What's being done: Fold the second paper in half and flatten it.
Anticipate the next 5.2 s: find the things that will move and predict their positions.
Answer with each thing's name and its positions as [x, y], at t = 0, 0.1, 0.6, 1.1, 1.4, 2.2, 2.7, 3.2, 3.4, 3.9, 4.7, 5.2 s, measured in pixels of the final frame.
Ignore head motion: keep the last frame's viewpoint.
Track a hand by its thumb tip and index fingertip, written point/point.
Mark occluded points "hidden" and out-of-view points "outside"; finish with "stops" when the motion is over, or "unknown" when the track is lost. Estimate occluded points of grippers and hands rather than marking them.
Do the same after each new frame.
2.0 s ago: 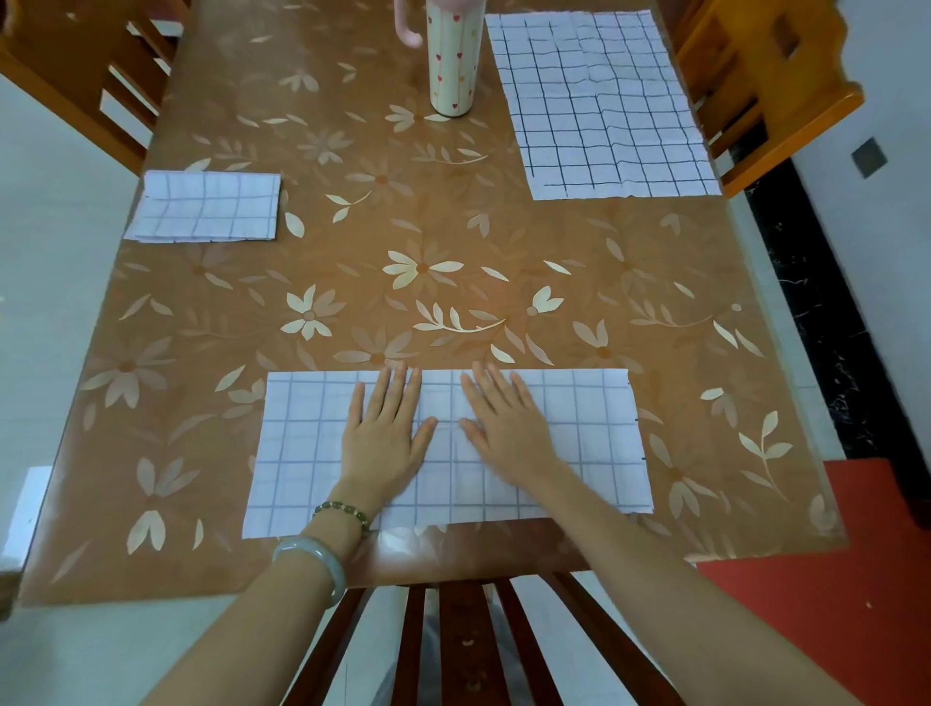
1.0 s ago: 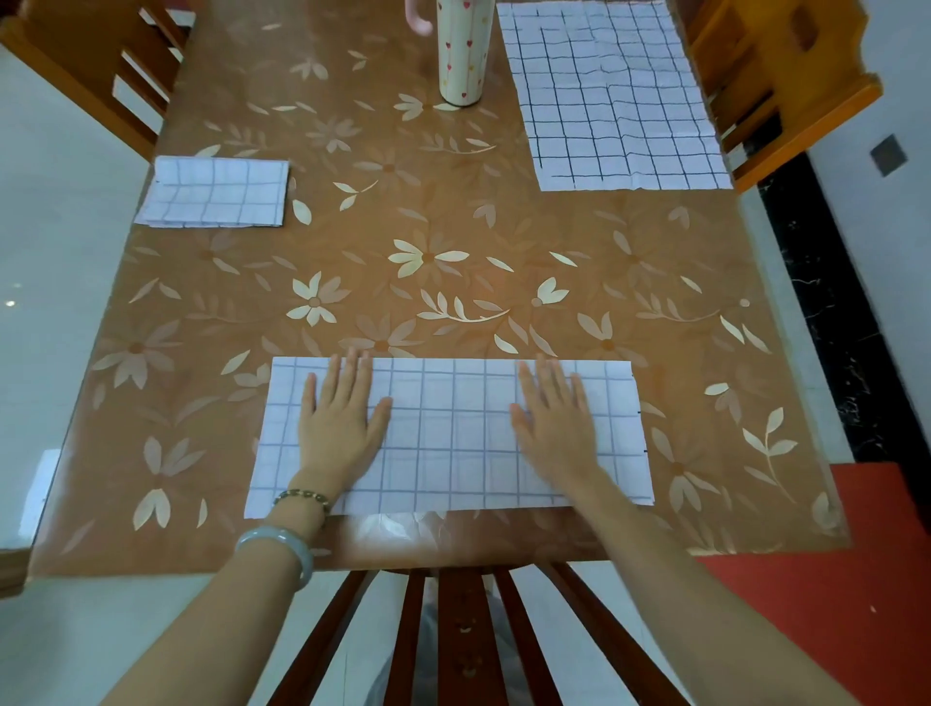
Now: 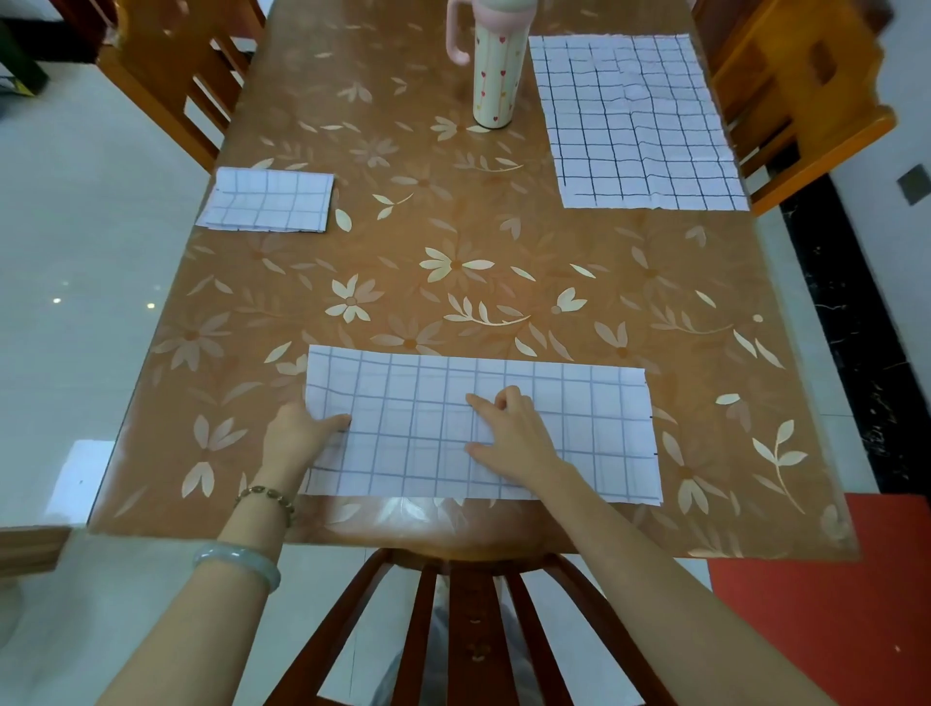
white grid-patterned paper: [477, 428] [477, 428] [415, 416] [449, 422] [474, 383] [508, 428] [509, 430] [503, 430] stops
left hand: [349, 415]/[329, 415] [342, 414]/[329, 411] [279, 389]/[263, 400] [373, 364]/[371, 362] [514, 378]/[517, 363] [457, 407]/[438, 368] [466, 416]/[435, 381] [464, 422]/[437, 380] [450, 420]/[424, 379] [485, 407]/[458, 360] [449, 423]/[411, 407] [438, 431]/[430, 430]
right hand: [464, 438]/[469, 387] [464, 442]/[470, 386] [413, 447]/[418, 378] [403, 450]/[413, 369] [506, 383]/[498, 370] [574, 408]/[586, 398] [577, 400]/[584, 385] [528, 390]/[540, 362] [552, 392]/[569, 365] [553, 389]/[569, 366] [510, 427]/[507, 410] [491, 454]/[506, 383]

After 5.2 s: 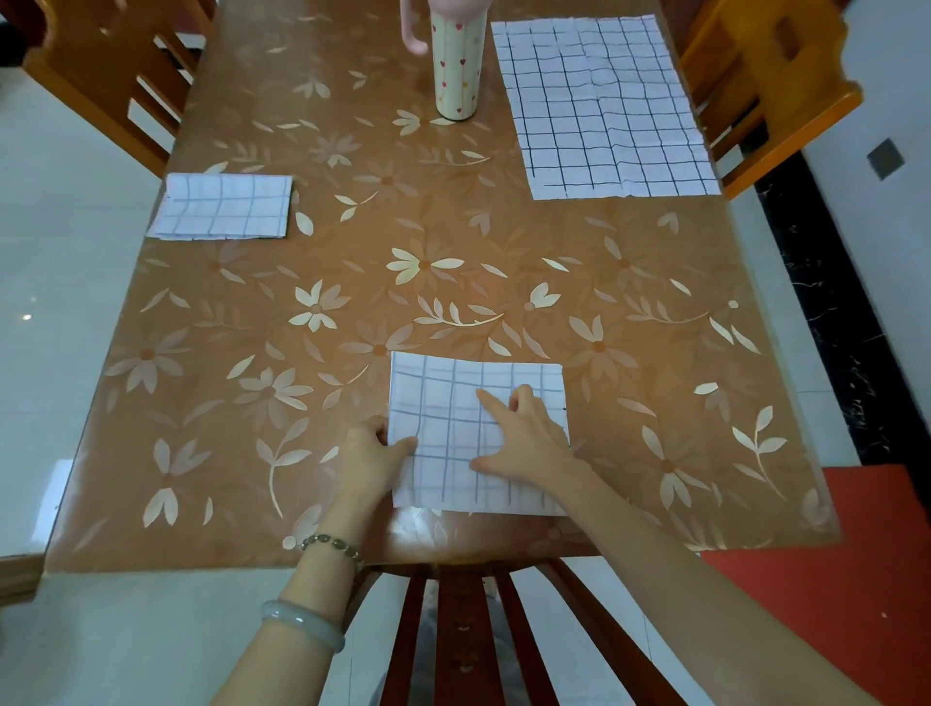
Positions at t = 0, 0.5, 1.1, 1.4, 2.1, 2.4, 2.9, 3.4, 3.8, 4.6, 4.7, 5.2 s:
white grid-patterned paper: [477, 434] [458, 437] [495, 408] [500, 419] [502, 436] [496, 439] [494, 435] [498, 434] [495, 434] [489, 448] [486, 450] [481, 454]
left hand: [412, 440]/[403, 440] [412, 474]/[413, 407] [533, 448]/[530, 422] [544, 462]/[535, 439] [503, 418]/[488, 376] [499, 425]/[489, 369] [458, 473]/[460, 396] [458, 487]/[462, 393] [492, 437]/[472, 379] [468, 442]/[421, 417] [453, 444]/[422, 426] [467, 449]/[465, 447]
right hand: [468, 460]/[481, 386] [442, 479]/[444, 375] [545, 373]/[529, 389] [543, 393]/[542, 399] [534, 386]/[532, 373] [511, 405]/[530, 370] [511, 404]/[531, 371] [510, 475]/[526, 429] [500, 411]/[525, 384] [533, 455]/[542, 423] [525, 451]/[534, 423] [512, 452]/[518, 429]

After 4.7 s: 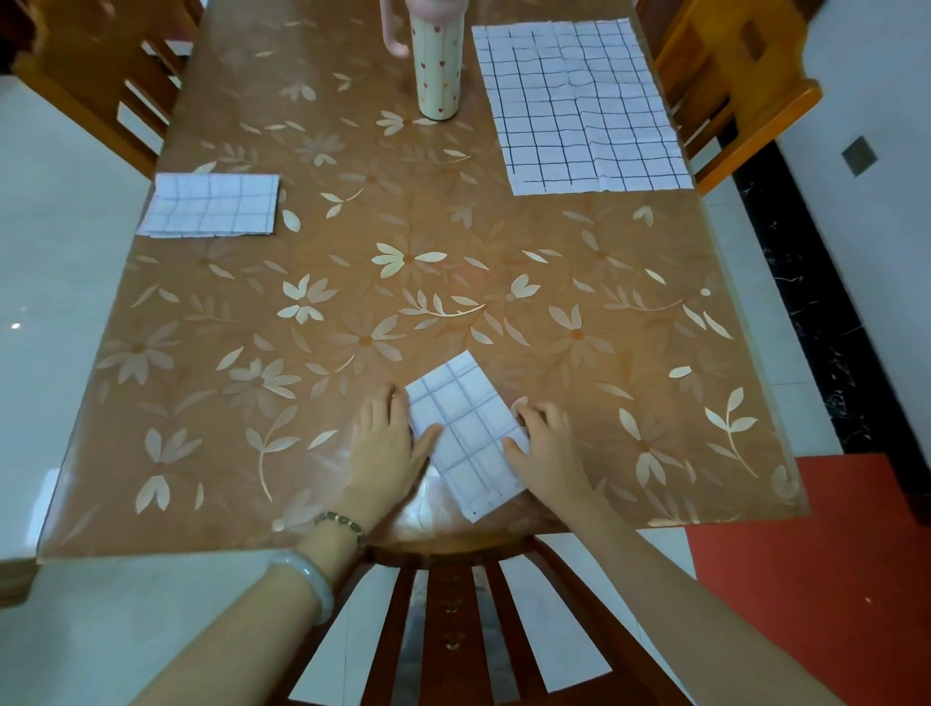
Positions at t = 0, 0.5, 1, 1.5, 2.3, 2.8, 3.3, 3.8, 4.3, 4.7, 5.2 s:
white grid-patterned paper: [468, 434] [463, 439] [313, 437] outside outside outside outside [74, 204] [161, 249] [166, 246] [82, 208]
left hand: [436, 427]/[407, 413] [449, 431]/[447, 430] [294, 448]/[297, 416] outside outside outside outside [78, 221]/[88, 233] [135, 273]/[120, 279] [138, 260]/[110, 267] [95, 154]/[141, 145]
right hand: [506, 433]/[515, 407] [494, 435]/[500, 413] [385, 483]/[384, 463] outside outside outside [43, 178]/[75, 182] [160, 241]/[166, 237] [244, 271]/[261, 261] [253, 272]/[277, 271] [139, 169]/[194, 145]

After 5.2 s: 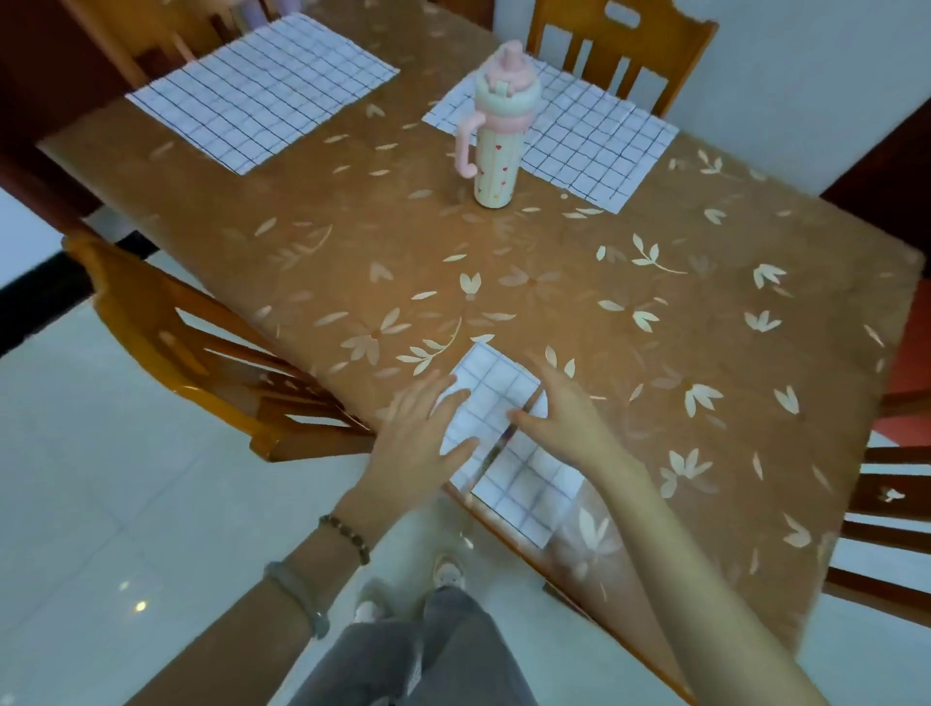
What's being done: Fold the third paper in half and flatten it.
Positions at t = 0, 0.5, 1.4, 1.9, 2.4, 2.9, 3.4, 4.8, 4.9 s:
left hand: [478, 435]/[468, 398] outside outside outside outside outside outside outside outside
right hand: [511, 412]/[519, 354] [4, 348]/outside outside outside outside outside outside outside outside

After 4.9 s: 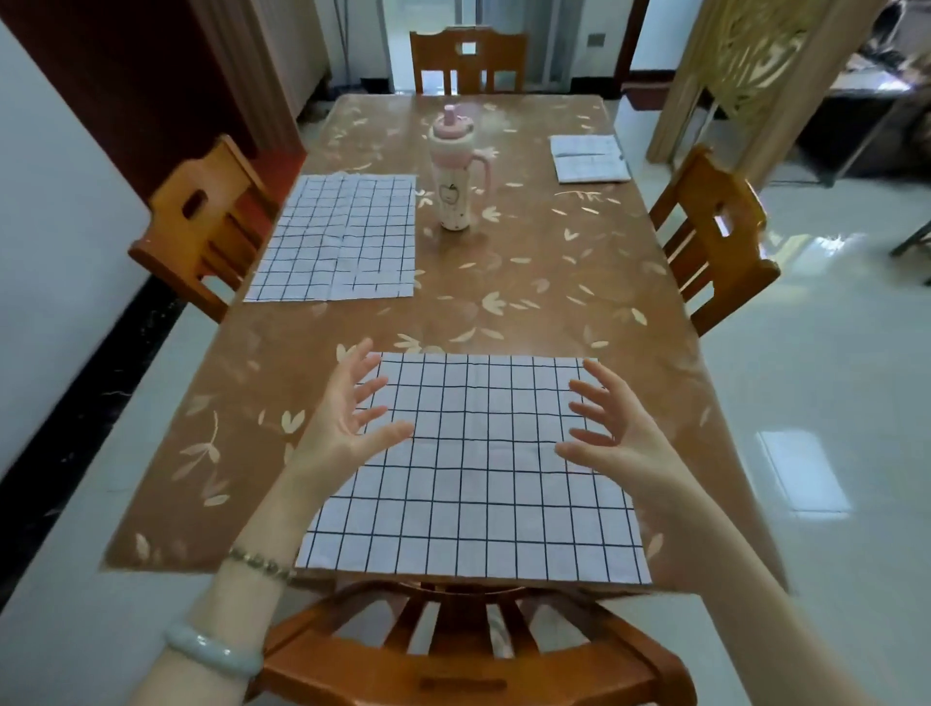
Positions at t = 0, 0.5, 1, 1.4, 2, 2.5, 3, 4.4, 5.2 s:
white grid-patterned paper: [476, 460] [476, 460] [475, 464] [475, 463] [472, 391] [478, 439] [477, 446] stops
left hand: [417, 422]/[378, 339] [421, 366]/[386, 316] [384, 366]/[364, 350] [382, 367]/[369, 358] [353, 315]/[351, 316] [348, 444]/[348, 442] [339, 454]/[344, 454] [461, 414]/[449, 385] [459, 408]/[449, 377]
right hand: [553, 444]/[581, 358] [570, 388]/[589, 331] [592, 374]/[592, 355] [583, 372]/[587, 372] [605, 321]/[605, 320] [640, 445]/[616, 443] [627, 473]/[612, 473] [473, 417]/[486, 399] [476, 417]/[486, 398]

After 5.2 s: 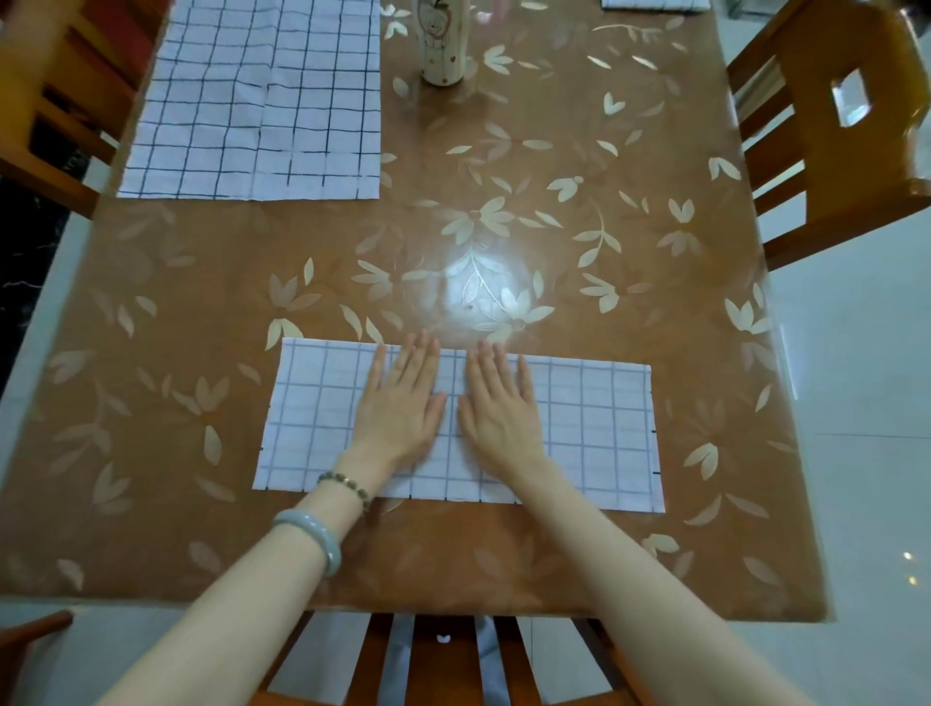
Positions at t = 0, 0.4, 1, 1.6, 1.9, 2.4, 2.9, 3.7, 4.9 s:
white grid-patterned paper: [461, 422] [461, 422] [462, 423] [460, 422] [484, 426] [556, 422] [557, 432] [573, 434] [562, 432]
left hand: [442, 388]/[429, 338] [385, 388]/[359, 340] [317, 392]/[261, 366] [311, 389]/[307, 371] [384, 379]/[392, 363] [580, 401]/[595, 399] [635, 443]/[620, 421] [523, 415]/[497, 351] [486, 493]/[469, 397]
right hand: [466, 395]/[479, 361] [557, 399]/[578, 359] [475, 420]/[472, 397] [455, 456]/[464, 369] [456, 464]/[464, 365] [605, 377]/[592, 368] [619, 420]/[616, 428] [651, 414]/[673, 392] [618, 397]/[644, 359]

